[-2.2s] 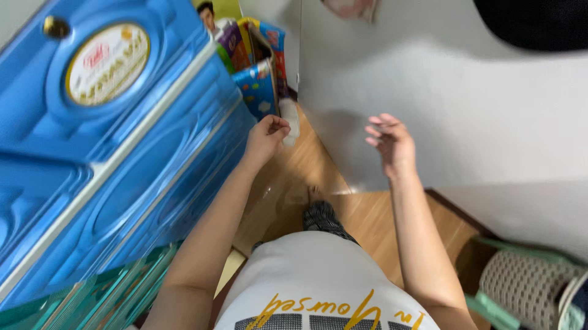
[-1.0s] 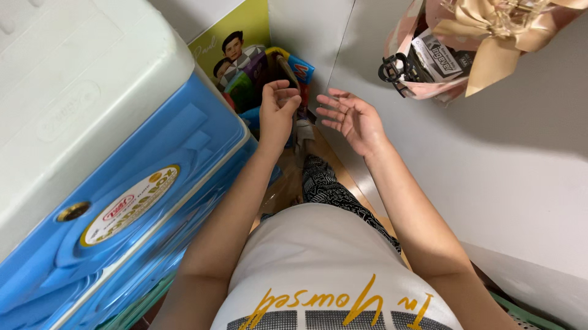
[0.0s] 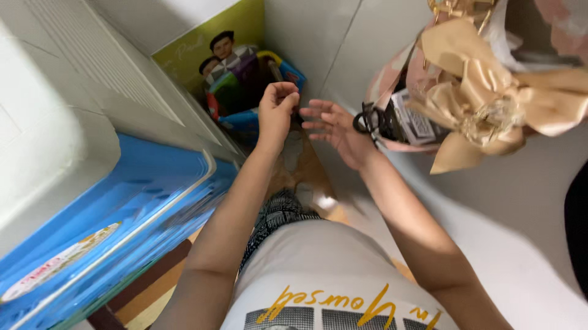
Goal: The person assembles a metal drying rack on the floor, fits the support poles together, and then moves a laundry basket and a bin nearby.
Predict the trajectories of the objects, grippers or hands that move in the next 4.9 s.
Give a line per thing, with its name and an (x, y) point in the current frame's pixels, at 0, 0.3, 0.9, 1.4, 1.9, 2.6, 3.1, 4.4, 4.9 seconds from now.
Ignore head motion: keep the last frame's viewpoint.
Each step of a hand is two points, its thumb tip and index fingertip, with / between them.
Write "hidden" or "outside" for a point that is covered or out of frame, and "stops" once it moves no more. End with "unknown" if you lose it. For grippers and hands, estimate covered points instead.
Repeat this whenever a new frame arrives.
door with white and wood-slatted sides: (487, 202) (487, 202) (487, 202) (487, 202) (411, 132) (550, 204) (319, 146) (215, 91) (215, 91)
grey metal drying rack: hidden hidden hidden hidden hidden hidden (453, 109) (453, 109) (414, 85)
left hand: (294, 96)/(292, 90) (279, 93)/(278, 90) (295, 117)/(295, 112) (314, 128)/(314, 123) (390, 198)/(390, 191) (422, 226)/(420, 211) (340, 253)/(361, 241) (364, 69)/(347, 62) (341, 8)/(321, 1)
right hand: (327, 114)/(313, 102) (321, 116)/(304, 108) (331, 136)/(307, 133) (359, 155)/(334, 146) (534, 238)/(519, 229) (555, 180)/(525, 151) (472, 229)/(444, 213) (465, 176)/(442, 161) (441, 172)/(425, 162)

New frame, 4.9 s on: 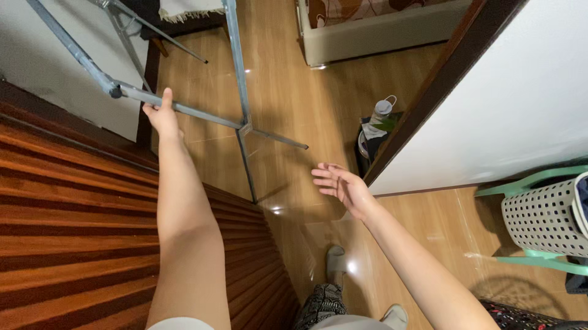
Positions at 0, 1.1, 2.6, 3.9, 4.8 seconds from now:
grey metal drying rack: (244, 128) (264, 129) (308, 135) (202, 97) (202, 97)
left hand: (168, 92)/(153, 96) (188, 92)/(183, 92) (292, 99)/(279, 99) outside (67, 119)/(40, 94)
right hand: (333, 167)/(320, 165) (328, 164)/(322, 159) (312, 153)/(314, 142) (28, 129)/(40, 109) (98, 129)/(81, 123)

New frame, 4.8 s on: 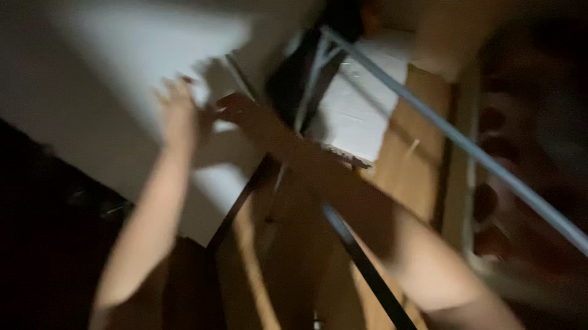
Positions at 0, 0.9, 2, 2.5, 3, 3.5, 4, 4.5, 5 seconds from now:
grey metal drying rack: (386, 156) (368, 226) (359, 274) outside outside outside outside outside outside
left hand: (195, 112)/(182, 84) (317, 204)/(324, 191) (247, 223)/(257, 232) (290, 323)/outside outside outside outside outside outside
right hand: (226, 129)/(212, 121) (464, 175)/(449, 170) (414, 210)/(422, 196) (488, 304)/(512, 285) outside outside outside outside outside

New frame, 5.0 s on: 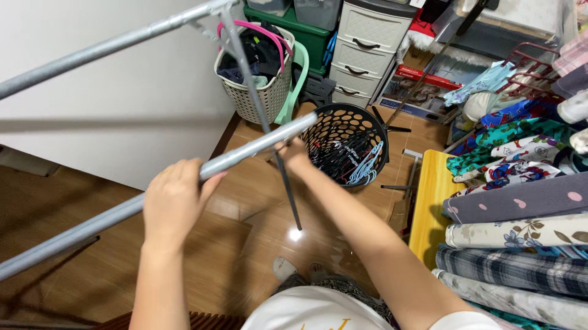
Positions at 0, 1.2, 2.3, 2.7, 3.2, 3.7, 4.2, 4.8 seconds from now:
grey metal drying rack: (275, 147) (293, 149) (263, 166) (265, 163) (281, 166) (308, 183) (307, 182) (308, 175)
left hand: (222, 174)/(198, 170) (190, 165)/(187, 181) (41, 199)/(45, 203) (32, 201)/(37, 199) (223, 232)/(209, 231) (292, 220)/(283, 218) (290, 225)/(284, 224) (289, 228)/(286, 228)
right hand: (275, 141)/(279, 134) (303, 152)/(301, 150) (292, 153)/(294, 143) (288, 157)/(290, 149) (291, 163)/(293, 159) (305, 199)/(308, 194) (304, 206)/(308, 201) (307, 201)/(311, 196)

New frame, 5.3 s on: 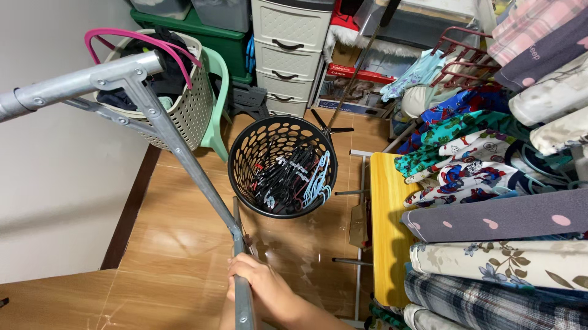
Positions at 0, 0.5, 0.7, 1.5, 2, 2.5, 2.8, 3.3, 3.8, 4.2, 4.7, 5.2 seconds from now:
grey metal drying rack: (237, 233) (240, 245) (246, 247) outside outside outside outside outside outside outside (268, 269) (270, 266)
left hand: (242, 278)/(243, 276) (244, 269)/(248, 267) (236, 278)/(243, 275) outside outside outside outside outside outside outside outside outside
right hand: (229, 290)/(233, 282) (236, 296)/(239, 289) (242, 280)/(243, 274) outside outside outside outside outside outside outside/(188, 300) outside (304, 293)/(288, 329)

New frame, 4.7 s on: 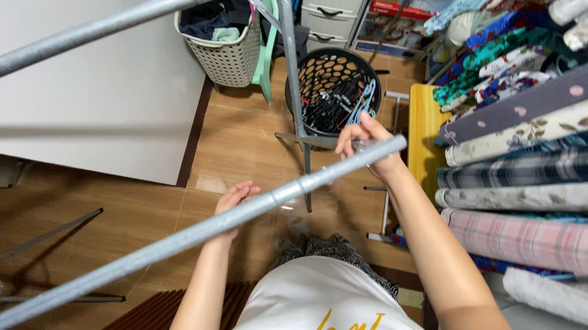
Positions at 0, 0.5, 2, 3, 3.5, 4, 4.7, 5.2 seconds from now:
grey metal drying rack: (302, 139) (303, 141) (308, 121) (299, 124) (276, 154) (238, 209) (262, 162) (269, 143)
left hand: (245, 189)/(250, 183) (265, 178)/(271, 174) (326, 129)/(325, 124) (310, 133)/(284, 115) (286, 164)/(257, 156) (232, 227)/(219, 226) (277, 173)/(261, 169) (290, 149)/(278, 143)
right hand: (363, 115)/(339, 151) (337, 110)/(324, 138) (383, 106)/(369, 108) (356, 106)/(344, 108) (310, 117)/(301, 121) (216, 150)/(197, 124) (224, 89)/(219, 80) (254, 73)/(240, 45)

